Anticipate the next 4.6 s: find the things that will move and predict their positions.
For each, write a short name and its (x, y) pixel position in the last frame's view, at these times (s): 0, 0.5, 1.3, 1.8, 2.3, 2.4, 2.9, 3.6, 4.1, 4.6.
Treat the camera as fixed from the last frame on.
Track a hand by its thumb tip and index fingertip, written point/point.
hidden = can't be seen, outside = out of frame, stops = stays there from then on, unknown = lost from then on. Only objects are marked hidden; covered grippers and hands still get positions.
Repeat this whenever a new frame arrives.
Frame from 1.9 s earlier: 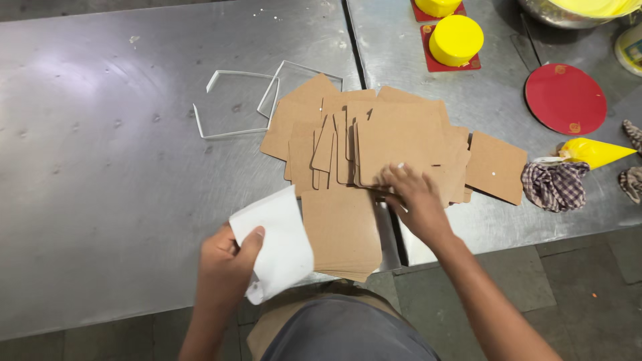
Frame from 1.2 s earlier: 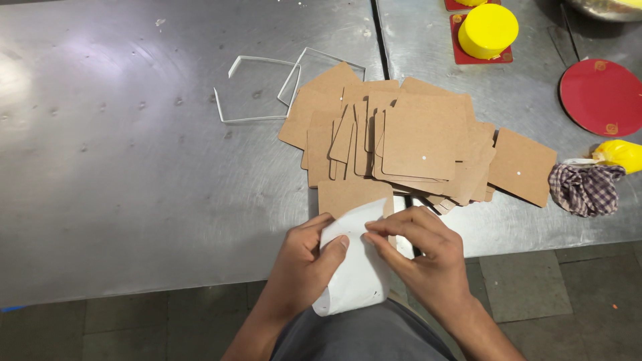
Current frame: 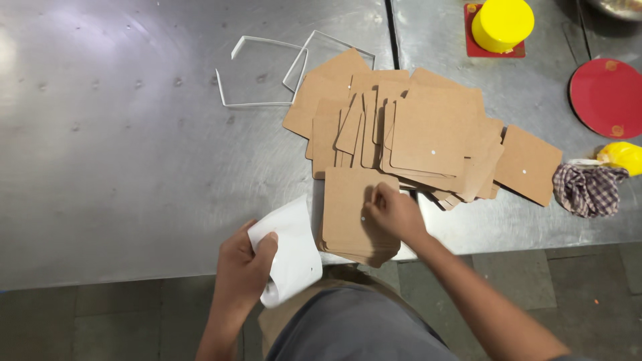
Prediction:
white sticker backing sheet: (288, 251) (275, 242) (275, 233) (339, 242) (355, 251) (357, 254) (361, 264) (340, 258) (293, 241) (246, 221)
square brown cake board: (359, 210) (346, 222) (436, 129) (419, 137) stops
square brown cake board: hidden hidden (358, 201) (358, 201) (358, 201) (358, 201) (358, 201) (358, 201) (357, 218) (437, 138)
left hand: (272, 235)/(279, 237) (259, 226)/(266, 221) (256, 223)/(265, 219) (321, 231)/(334, 228) (357, 235)/(362, 231) (358, 235)/(359, 238) (358, 238)/(360, 237) (330, 239)/(341, 234) (282, 230)/(289, 219) (234, 213)/(240, 201)
right hand: (365, 208)/(377, 205) (351, 264)/(329, 241) (419, 173)/(418, 156) (369, 238)/(388, 187) (379, 233)/(383, 216) (378, 230)/(382, 216) (377, 232)/(381, 228) (367, 227)/(374, 225) (361, 262)/(340, 228) (460, 176)/(457, 159)

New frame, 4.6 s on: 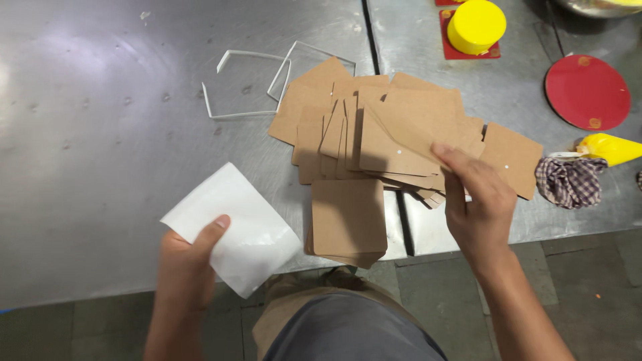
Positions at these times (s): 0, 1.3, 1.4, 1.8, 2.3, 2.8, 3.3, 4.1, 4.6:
white sticker backing sheet: (235, 229) (349, 268) (349, 268) (300, 253) (285, 262) (257, 244) (272, 244) (333, 263) (335, 268)
square brown cake board: (406, 135) (411, 116) (411, 116) (411, 116) (411, 116) (411, 116) (411, 116) hidden hidden
square brown cake board: (348, 217) (348, 217) (348, 217) (348, 217) (348, 217) (350, 218) (402, 138) (391, 141) (391, 141)
left hand: (222, 220)/(229, 209) (338, 235)/(348, 238) (336, 235)/(346, 239) (274, 228)/(283, 229) (272, 245)/(281, 246) (244, 231)/(251, 225) (260, 236)/(269, 233) (324, 245)/(337, 244) (326, 246)/(336, 234)
right hand: (441, 173)/(436, 157) (364, 229)/(368, 216) (363, 229)/(368, 219) (353, 224)/(355, 220) (346, 211)/(359, 208) (343, 258)/(323, 239) (397, 177)/(385, 154) (363, 234)/(361, 224) (369, 242)/(370, 234)

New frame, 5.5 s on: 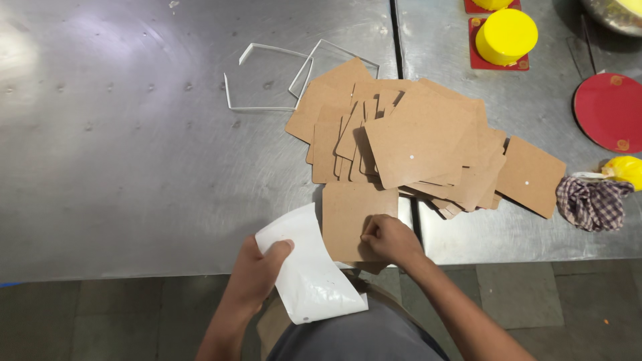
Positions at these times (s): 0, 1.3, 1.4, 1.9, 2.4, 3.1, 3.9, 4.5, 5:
white sticker backing sheet: (309, 269) (287, 246) (296, 251) (356, 251) (363, 252) (377, 278) (373, 287) (371, 280) (302, 259)
square brown cake board: (359, 221) (410, 153) stops
left hand: (288, 244)/(300, 244) (270, 234)/(278, 222) (284, 237)/(292, 229) (347, 233)/(357, 224) (333, 230)/(340, 232) (363, 249)/(363, 240) (365, 249)/(367, 240) (359, 244)/(362, 238) (274, 241)/(280, 235)
right hand: (364, 238)/(370, 237) (405, 195)/(401, 168) (397, 212)/(397, 186) (376, 229)/(378, 190) (386, 234)/(388, 199) (382, 248)/(382, 232) (374, 246)/(377, 236) (373, 243)/(375, 236) (362, 226)/(365, 222)

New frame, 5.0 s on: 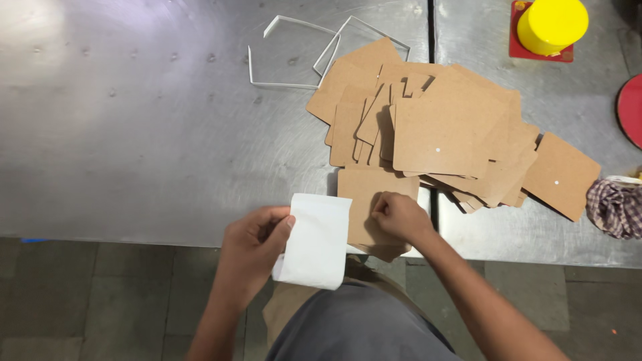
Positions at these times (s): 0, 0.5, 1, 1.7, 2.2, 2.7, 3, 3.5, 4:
white sticker backing sheet: (316, 242) (302, 239) (273, 231) (352, 246) (369, 260) (357, 251) (303, 238) (304, 248) (266, 218)
square brown cake board: (375, 207) (372, 214) (433, 152) (460, 130) stops
square brown cake board: hidden hidden (392, 195) (392, 195) (392, 195) (392, 195) (392, 195) (379, 203) (391, 193)
left hand: (290, 221)/(295, 216) (271, 226)/(275, 218) (233, 200)/(247, 200) (335, 217)/(339, 214) (369, 221)/(375, 205) (349, 215)/(351, 201) (289, 206)/(293, 194) (289, 219)/(293, 208) (237, 194)/(242, 185)
right hand: (376, 214)/(379, 211) (358, 254)/(342, 217) (448, 188)/(431, 163) (428, 172)/(431, 156) (383, 216)/(387, 203) (386, 214)/(389, 211) (373, 211)/(374, 211) (348, 236)/(353, 200) (399, 216)/(384, 200)

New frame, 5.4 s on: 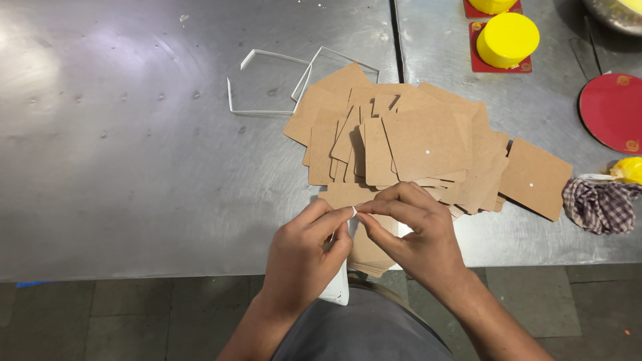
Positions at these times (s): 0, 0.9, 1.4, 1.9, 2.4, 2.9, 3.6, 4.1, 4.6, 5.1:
white sticker backing sheet: (341, 269) (338, 272) (301, 251) (298, 261) (295, 255) (293, 247) (356, 233) (372, 238) (375, 249) (370, 249)
square brown cake board: (356, 200) (356, 200) (356, 200) (356, 200) (353, 233) (432, 138) (423, 153) stops
left hand: (345, 228)/(351, 210) (348, 232)/(354, 218) (289, 231)/(294, 218) (286, 239)/(291, 229) (282, 230)/(285, 220) (271, 227)/(274, 224) (332, 223)/(337, 230) (341, 226)/(350, 227) (358, 232)/(361, 231) (354, 229)/(355, 227)
right hand: (364, 220)/(363, 207) (365, 226)/(363, 213) (365, 215)/(367, 210) (369, 228)/(364, 219) (368, 271)/(348, 243) (458, 177)/(448, 161) (375, 226)/(372, 202) (396, 218)/(402, 202) (371, 230)/(373, 217) (377, 228)/(381, 223)

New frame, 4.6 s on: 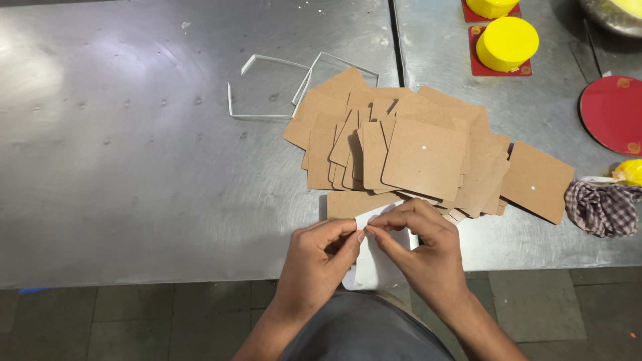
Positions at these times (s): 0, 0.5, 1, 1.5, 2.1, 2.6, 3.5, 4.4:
white sticker backing sheet: (377, 253) (372, 253) (312, 235) (290, 237) (303, 231) (357, 251) (370, 261) (366, 263)
square brown cake board: (355, 206) (355, 206) (355, 206) (358, 234) (437, 135) (428, 148) stops
left hand: (360, 236)/(363, 235) (356, 233)/(358, 231) (290, 228)/(294, 220) (262, 229)/(263, 220) (275, 226)/(278, 220) (335, 235)/(341, 223) (357, 238)/(360, 225) (356, 240)/(358, 227)
right hand: (373, 234)/(375, 222) (380, 232)/(383, 227) (372, 232)/(381, 230) (355, 269)/(332, 241) (431, 177)/(418, 155) (392, 219)/(391, 210) (369, 232)/(371, 219) (372, 232)/(371, 224)

